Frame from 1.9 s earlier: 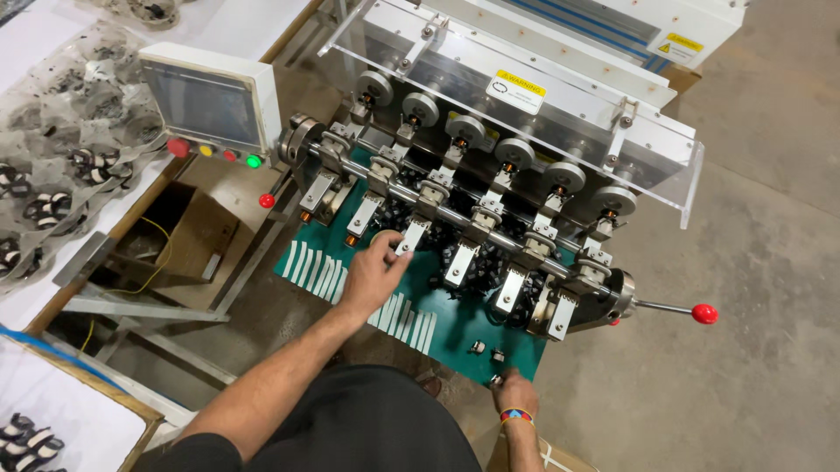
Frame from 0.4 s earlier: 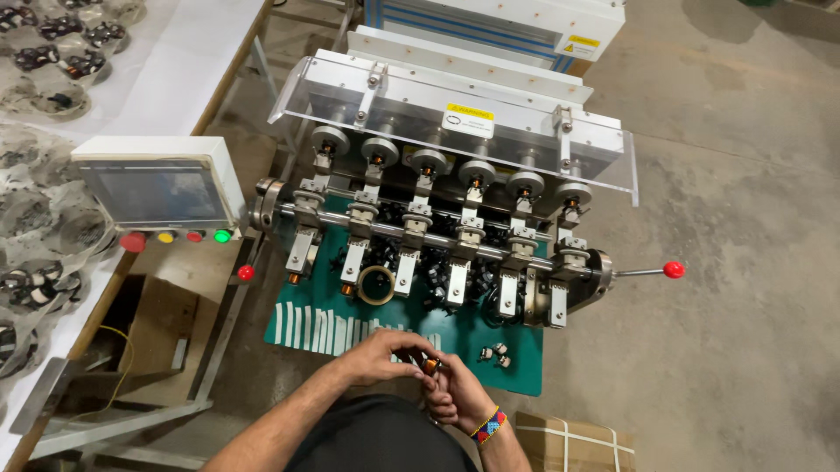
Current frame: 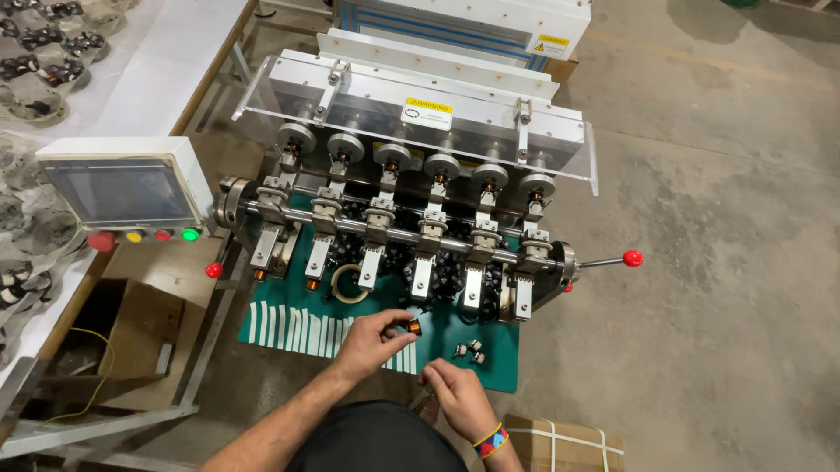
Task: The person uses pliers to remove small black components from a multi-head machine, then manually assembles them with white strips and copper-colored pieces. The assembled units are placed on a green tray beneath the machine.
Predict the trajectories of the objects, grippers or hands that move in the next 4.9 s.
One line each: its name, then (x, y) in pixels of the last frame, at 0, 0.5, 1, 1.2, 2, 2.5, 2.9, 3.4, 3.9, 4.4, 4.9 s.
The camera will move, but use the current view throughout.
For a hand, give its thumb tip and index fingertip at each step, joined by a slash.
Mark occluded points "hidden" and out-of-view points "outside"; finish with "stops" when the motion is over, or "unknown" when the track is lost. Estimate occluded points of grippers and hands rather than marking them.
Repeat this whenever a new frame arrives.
small copper coil on black bobbin: (413, 326) (430, 334) (406, 332) (367, 331) (344, 358) (412, 346) (414, 335) (398, 344) (381, 359) (401, 362) (489, 370)
white tape strip: (413, 357) (413, 357) (413, 357) (413, 357) (401, 345) (414, 346) (424, 349) (401, 346) (383, 360) hidden hidden
left hand: (412, 340)/(413, 322) (427, 346)/(427, 326) (402, 341)/(398, 331) (367, 341)/(361, 326) (350, 370)/(346, 349) (408, 360)/(416, 326) (415, 348)/(416, 329) (386, 346)/(399, 344) (378, 374)/(395, 319) (402, 369)/(400, 334) (385, 298)/(368, 277)
right hand: (428, 365)/(425, 377) (442, 362)/(436, 379) (406, 387)/(402, 394) (416, 383)/(425, 363) (399, 348)/(402, 344) (414, 353)/(417, 337) (435, 366)/(430, 372) (410, 345)/(411, 338) (397, 358)/(397, 355) (404, 376)/(405, 354) (479, 368)/(491, 357)

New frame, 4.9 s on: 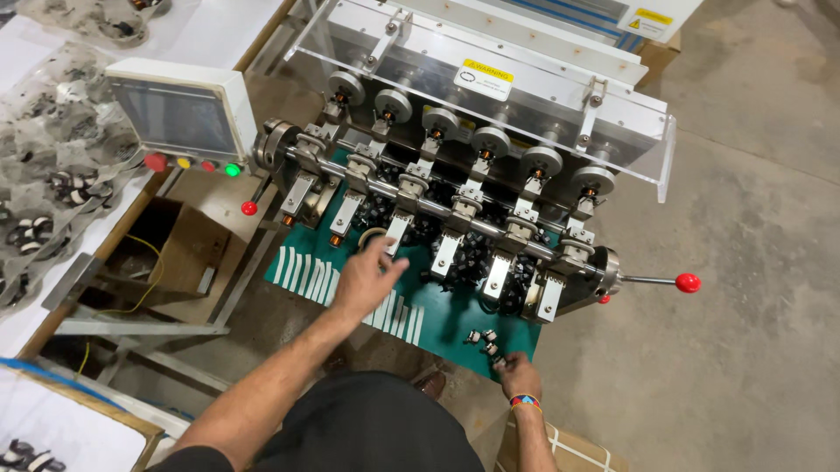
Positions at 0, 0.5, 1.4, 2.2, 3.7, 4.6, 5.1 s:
small copper coil on black bobbin: (500, 364) (492, 349) stops
small copper coil on black bobbin: (335, 240) hidden hidden (322, 278) (404, 308) (374, 281) (362, 340)
left hand: (405, 268)/(393, 244) (351, 211)/(341, 200) (381, 272)/(385, 271) (305, 289)/(315, 267) (397, 312)/(407, 300) (364, 279)/(382, 274) (359, 352)/(388, 321)
right hand: (491, 359)/(506, 352) (448, 367)/(455, 359) (367, 359)/(376, 347) (348, 274)/(331, 298) (411, 345)/(400, 352) (403, 345)/(395, 347) (408, 310)/(406, 309)

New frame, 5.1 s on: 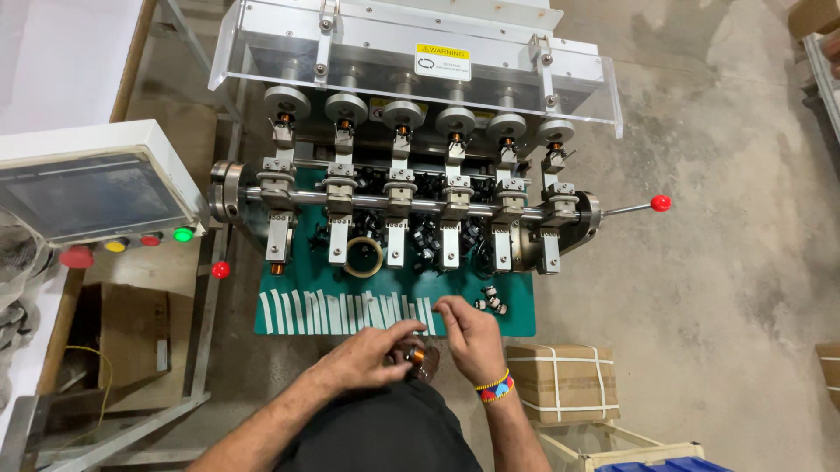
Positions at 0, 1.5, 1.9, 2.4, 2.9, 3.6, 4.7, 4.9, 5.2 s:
small copper coil on black bobbin: (415, 355) (487, 309) (492, 308) (425, 299) (395, 337) (452, 324) (501, 330) (493, 326) (474, 330)
white tape strip: (429, 316) (429, 316) (429, 316) (429, 316) (429, 316) (437, 322) (469, 328) (460, 326) (444, 328)
left hand: (405, 366)/(420, 325) (463, 322)/(468, 301) (470, 314)/(464, 304) (414, 309)/(408, 299) (396, 350)/(387, 324) (436, 335)/(443, 307) (464, 327)/(474, 323) (453, 321)/(470, 321) (443, 323)/(456, 317)
right hand: (443, 309)/(438, 309) (484, 309)/(477, 316) (470, 333)/(462, 347) (445, 334)/(442, 323) (418, 304)/(418, 301) (442, 329)/(443, 312) (499, 326)/(499, 325) (491, 323)/(490, 322) (475, 322)/(476, 309)

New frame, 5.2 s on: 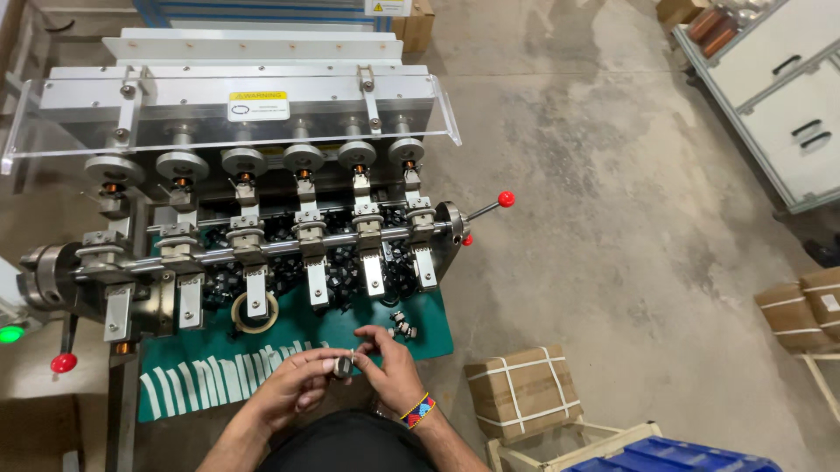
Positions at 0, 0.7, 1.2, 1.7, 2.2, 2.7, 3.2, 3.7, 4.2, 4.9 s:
small copper coil on black bobbin: (343, 366) (331, 375) (319, 364) (379, 363) (406, 334) stops
small copper coil on black bobbin: (123, 347) (123, 347) (123, 347) (123, 347) (123, 347) (123, 347) (123, 347) (117, 355) (186, 399) (291, 375)
left hand: (329, 363)/(347, 353) (333, 391)/(344, 338) (328, 373)/(327, 352) (349, 363)/(344, 355) (222, 293)/(172, 287) (130, 298)/(99, 298) (194, 349)/(200, 340) (164, 396)/(173, 380) (196, 407)/(205, 382) (299, 384)/(306, 357)
right hand: (358, 355)/(359, 340) (345, 370)/(351, 367) (329, 369)/(324, 355) (384, 369)/(384, 357) (403, 337)/(414, 316) (381, 372)/(387, 356) (276, 384)/(277, 371) (147, 325)/(139, 339) (227, 371)/(226, 408) (318, 359)/(322, 357)

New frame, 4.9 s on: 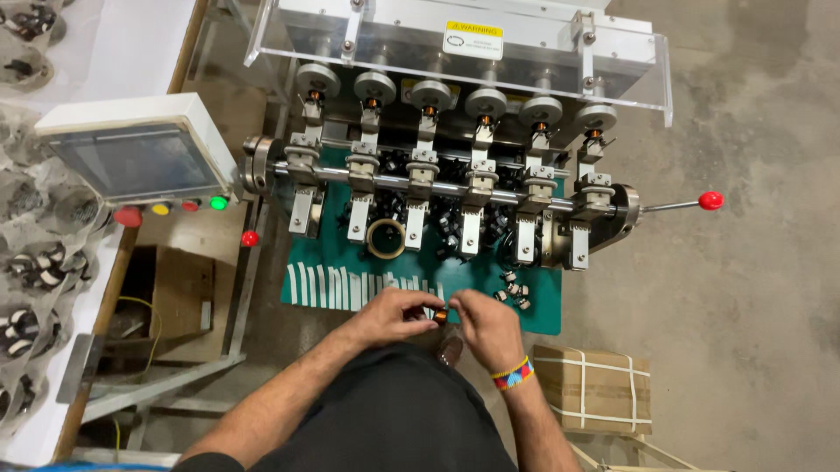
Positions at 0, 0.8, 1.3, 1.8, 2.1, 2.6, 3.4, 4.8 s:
small copper coil on black bobbin: (440, 315) (409, 297) (405, 311) (424, 310) (413, 296) (421, 313) (484, 332) hidden
white tape strip: (439, 301) (439, 301) (428, 305) (432, 311) (427, 310) (433, 316) (480, 331) hidden
left hand: (431, 323)/(442, 300) (411, 304)/(398, 291) (413, 323)/(401, 297) (423, 317)/(429, 295) (418, 305)/(422, 291) (429, 327)/(439, 301) (475, 321)/(467, 322) (454, 260)/(461, 240)
right hand: (456, 306)/(457, 305) (442, 303)/(441, 290) (432, 317)/(433, 314) (437, 322)/(437, 313) (440, 329)/(439, 328) (449, 308)/(452, 296) (482, 339)/(487, 329) (494, 415)/(498, 417)

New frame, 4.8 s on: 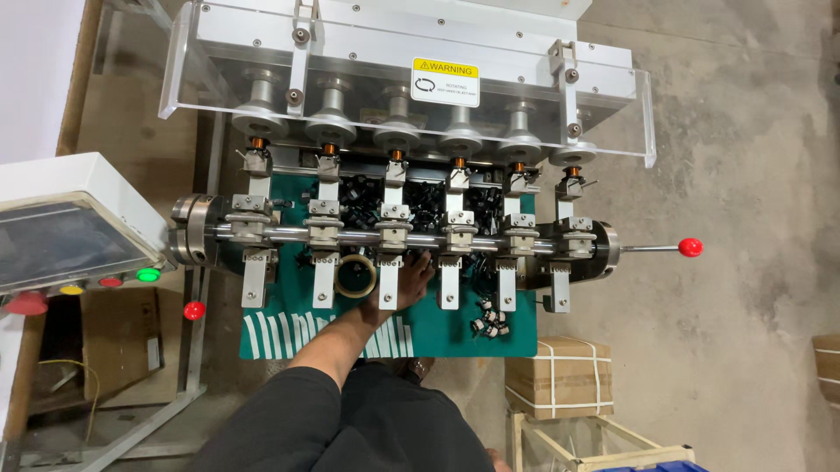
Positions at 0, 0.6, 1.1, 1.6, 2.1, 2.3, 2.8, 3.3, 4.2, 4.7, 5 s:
handful of black bobbins: hidden (414, 306) (395, 346) (401, 357) (445, 355) (453, 359) (444, 371) (454, 351) (425, 374) (437, 367) (419, 364)
empty black bobbin: hidden hidden (426, 332) (448, 347) (481, 339) (502, 328) (544, 309) (554, 316) stops
empty black bobbin: hidden hidden hidden hidden hidden hidden hidden hidden (450, 342) (469, 333) (483, 301)
left hand: (426, 285)/(432, 264) (425, 277)/(435, 283) (416, 321)/(423, 324) (425, 338)/(426, 346) (460, 322)/(468, 338) (470, 334)/(475, 334) (454, 360)/(454, 341) (468, 340)/(467, 321) (443, 342)/(444, 354) (456, 335)/(455, 346) (429, 340)/(429, 334)
right hand: (473, 432)/(477, 431) (464, 423)/(465, 420) (422, 334)/(428, 322) (441, 343)/(442, 326) (466, 339)/(468, 324) (495, 326)/(491, 317) (530, 304)/(519, 300) (509, 325)/(502, 308) (447, 353)/(447, 336) (467, 339)/(462, 329) (490, 307)/(475, 303)

